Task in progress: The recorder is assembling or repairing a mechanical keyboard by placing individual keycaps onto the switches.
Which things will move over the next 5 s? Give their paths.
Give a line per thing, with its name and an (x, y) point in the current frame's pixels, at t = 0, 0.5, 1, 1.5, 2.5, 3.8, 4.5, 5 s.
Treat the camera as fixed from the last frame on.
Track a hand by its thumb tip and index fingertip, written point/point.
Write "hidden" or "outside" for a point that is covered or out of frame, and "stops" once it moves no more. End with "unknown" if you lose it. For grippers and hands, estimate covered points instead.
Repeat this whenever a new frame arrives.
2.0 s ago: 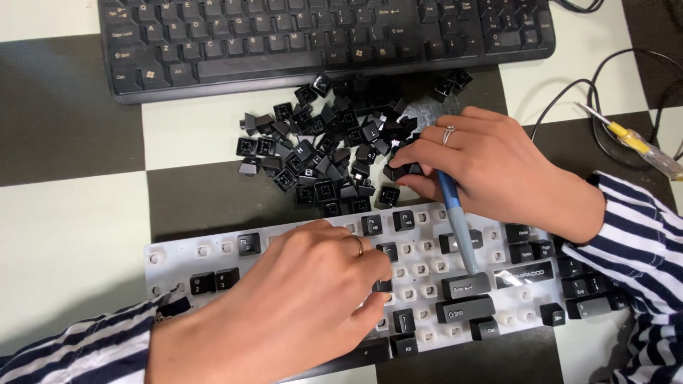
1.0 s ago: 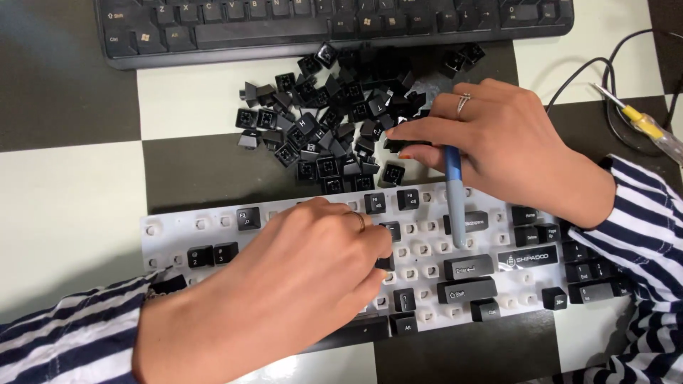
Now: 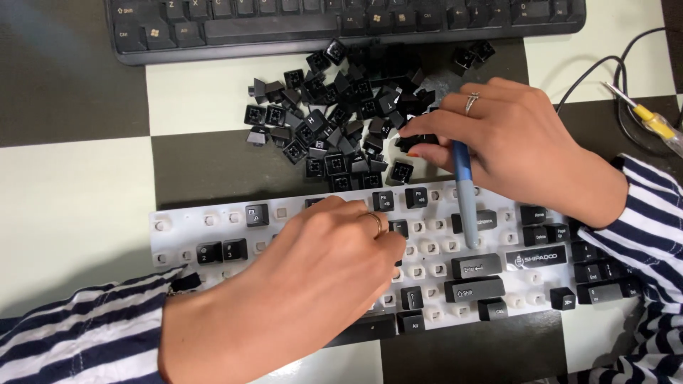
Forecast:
blue-handled brush: (464, 181) (465, 184) (448, 319) (452, 292) (437, 294) (453, 169) (419, 175) (419, 177)
black O keycap: hidden hidden hidden hidden (349, 272) (353, 252) stops
black P keycap: (410, 142) (414, 137) (363, 275) (348, 262) (370, 268) (376, 249) stops
black T keycap: hidden hidden hidden hidden hidden (398, 120) (379, 134) (378, 137)
left hand: (372, 278)/(364, 271) (348, 260)/(376, 237) (371, 294)/(369, 254) (353, 274)/(355, 250) (342, 281)/(345, 259) (337, 165)/(339, 141) (362, 271)/(349, 257) (350, 235)/(337, 224)
right hand: (414, 153)/(412, 132) (416, 150)/(415, 128) (379, 273)/(386, 251) (381, 246)/(379, 225) (376, 276)/(378, 251) (417, 129)/(400, 99) (386, 144)/(388, 119) (383, 150)/(390, 125)

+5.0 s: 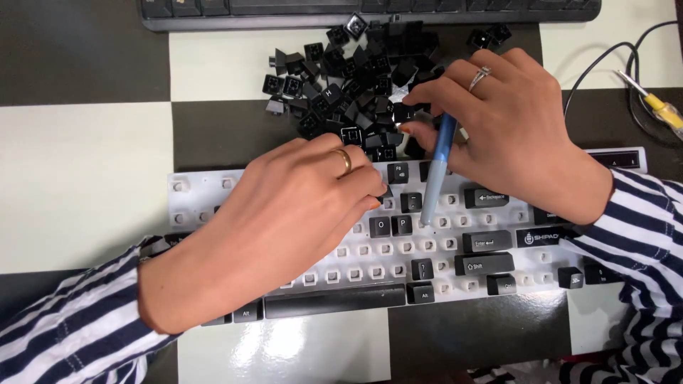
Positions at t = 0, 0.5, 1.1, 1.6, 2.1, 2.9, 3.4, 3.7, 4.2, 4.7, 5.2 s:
blue-handled brush: (441, 155) (439, 156) (438, 189) (450, 197) (484, 211) (476, 222) (467, 181) (481, 201) (456, 220) (432, 220) (394, 230)
black T keycap: (402, 112) (400, 114) (390, 150) (385, 158) (389, 152) (383, 155) (379, 113) (382, 130) (378, 133) (327, 203) (324, 214)
plain-looking black keycap: (383, 192) (361, 158) hidden hidden hidden hidden hidden hidden hidden hidden hidden
left hand: (371, 207)/(358, 197) (350, 160)/(349, 147) (382, 167)/(376, 142) (374, 167)/(376, 150) (378, 164)/(379, 139) (373, 165)/(387, 143) (366, 129)/(380, 98) (368, 142)/(377, 120) (359, 149)/(372, 127) (309, 224)/(317, 198) (288, 241)/(281, 228)
right hand: (406, 126)/(415, 100) (407, 127)/(413, 100) (395, 158)/(399, 133) (394, 174)/(392, 155) (407, 204)/(406, 153) (399, 205)/(399, 177) (424, 165)/(433, 147) (410, 204)/(419, 164) (404, 213)/(397, 188) (375, 214)/(363, 178) (337, 240)/(322, 195)

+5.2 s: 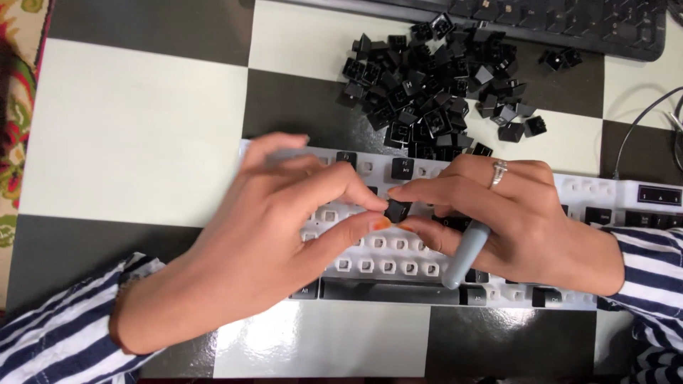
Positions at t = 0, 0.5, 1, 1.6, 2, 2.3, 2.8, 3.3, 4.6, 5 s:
blue-handled brush: (475, 235) (440, 240) (430, 238) (434, 234) (427, 232) (433, 242) (492, 137) (457, 55) (509, 151) (477, 141)
black T keycap: (396, 210) (382, 218) (377, 213) (377, 211) (369, 214) (374, 215) (391, 223) stops
left hand: (373, 230)/(365, 217) (345, 229)/(364, 225) (354, 233)/(353, 224) (344, 217)/(351, 221) (362, 243)/(348, 224) (366, 237)/(348, 218) (380, 137)/(378, 128) (407, 64)/(412, 19) (410, 77)/(411, 41) (404, 82)/(410, 49)
right hand: (408, 237)/(403, 190) (396, 239)/(392, 202) (411, 244)/(394, 201) (403, 239)/(401, 204) (390, 235)/(400, 211) (395, 229)/(397, 202) (457, 144)/(453, 102) (451, 57)/(445, 25) (449, 187)/(453, 114) (418, 149)/(428, 108)

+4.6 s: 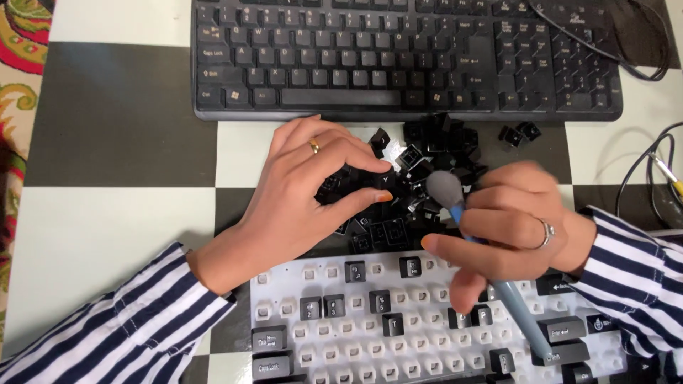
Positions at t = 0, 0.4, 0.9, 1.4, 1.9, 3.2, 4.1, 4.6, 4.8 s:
blue-handled brush: (493, 267) (459, 258) (456, 255) (453, 256) (451, 256) (474, 310) (451, 287) (437, 262) (472, 226)
black Y keycap: (385, 181) (382, 186) (388, 193) (382, 193) (383, 194) (420, 319) (415, 320) (416, 311) (419, 309)
left hand: (385, 199)/(378, 172) (380, 202)/(379, 178) (382, 208)/(379, 183) (379, 207)/(380, 183) (379, 208)/(377, 185) (421, 340)/(399, 315) (416, 336)/(388, 298) (412, 327)/(393, 309) (420, 329)/(395, 312)
right hand: (442, 301)/(431, 234) (404, 264)/(405, 232) (407, 256)/(402, 230) (402, 262)/(400, 233) (398, 257)/(397, 232) (462, 340)/(425, 301) (435, 326)/(421, 295) (426, 307)/(407, 278) (438, 273)/(430, 254)

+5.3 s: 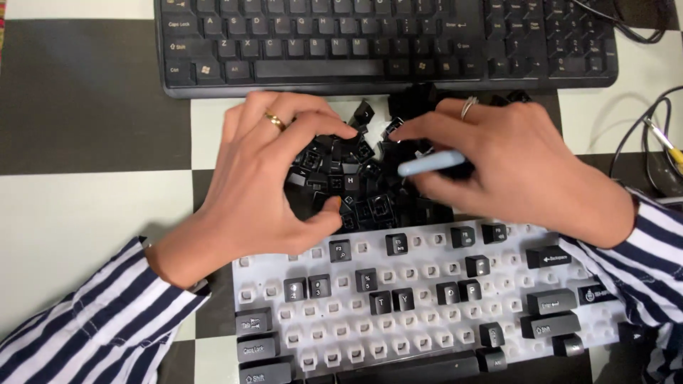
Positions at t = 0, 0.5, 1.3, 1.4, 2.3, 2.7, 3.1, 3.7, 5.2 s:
blue-handled brush: (446, 160) (436, 162) (434, 166) (436, 168) (483, 310) (496, 277) (506, 317) (557, 316) (479, 354)
black H keycap: (351, 182) (351, 182) (334, 171) (334, 169) (380, 237) (382, 227) (384, 235) (419, 315) (419, 315)
left hand: (327, 203)/(344, 142) (355, 196)/(350, 183) (340, 183)/(349, 160) (341, 177)/(351, 157) (380, 262)/(392, 207) (386, 246)/(387, 186) (382, 247)/(381, 192) (411, 316)/(427, 299) (408, 327)/(393, 331)
right hand: (418, 171)/(403, 130) (406, 182)/(396, 145) (413, 179)/(397, 159) (413, 181)/(395, 159) (437, 344)/(436, 270) (438, 314)/(438, 258) (447, 343)/(437, 277) (496, 344)/(491, 296) (438, 319)/(438, 311)

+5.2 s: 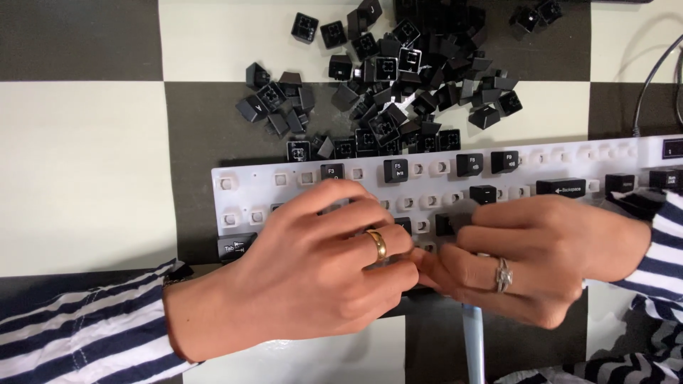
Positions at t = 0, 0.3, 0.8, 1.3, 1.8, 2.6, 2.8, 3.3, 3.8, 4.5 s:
blue-handled brush: (472, 304) (474, 304) (472, 307) (515, 327) (472, 144) (463, 144) (467, 184) (477, 157) (584, 137) (532, 160)
black keycap with white text: hidden hidden hidden hidden (390, 118) (379, 92) (382, 91) (374, 86) (387, 87) (374, 103)
left hand: (395, 271)/(377, 274) (397, 278)/(384, 275) (383, 277)/(366, 291) (395, 241)/(389, 245) (375, 123)/(375, 115) (358, 95)/(365, 79) (363, 98)/(370, 77) (365, 102)/(371, 69) (371, 105)/(404, 66) (380, 135)/(360, 83)
right hand: (430, 265)/(431, 257) (436, 257)/(443, 253) (440, 277)/(424, 258) (441, 290)/(431, 265) (417, 137)/(411, 106) (438, 140)/(417, 120) (440, 183)/(415, 161) (446, 151)/(436, 143) (507, 143)/(508, 111) (462, 166)/(463, 133)

